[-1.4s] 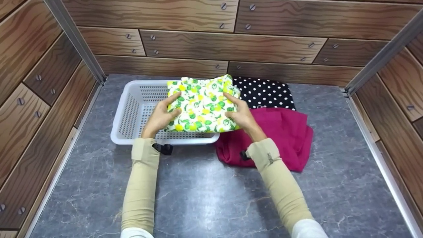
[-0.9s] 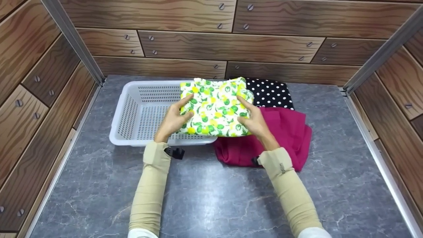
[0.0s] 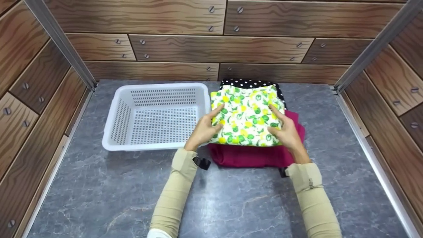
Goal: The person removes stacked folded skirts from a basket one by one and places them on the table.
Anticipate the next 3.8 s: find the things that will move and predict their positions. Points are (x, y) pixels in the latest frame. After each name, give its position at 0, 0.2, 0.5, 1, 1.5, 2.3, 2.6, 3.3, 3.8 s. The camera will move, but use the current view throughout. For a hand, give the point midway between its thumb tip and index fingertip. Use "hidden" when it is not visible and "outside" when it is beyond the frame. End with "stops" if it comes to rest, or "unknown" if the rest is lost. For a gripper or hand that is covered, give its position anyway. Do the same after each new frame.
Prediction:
folded lemon-print skirt: (247, 116) (254, 119) (264, 121) (280, 125) (302, 128) (328, 133) (332, 134) (319, 140) (317, 142)
left hand: (229, 117) (236, 120) (245, 124) (260, 128) (281, 132) (308, 140) (313, 142) (306, 155) (303, 162)
right hand: (273, 120) (280, 122) (291, 123) (307, 128) (329, 131) (354, 138) (357, 139) (342, 139) (344, 144)

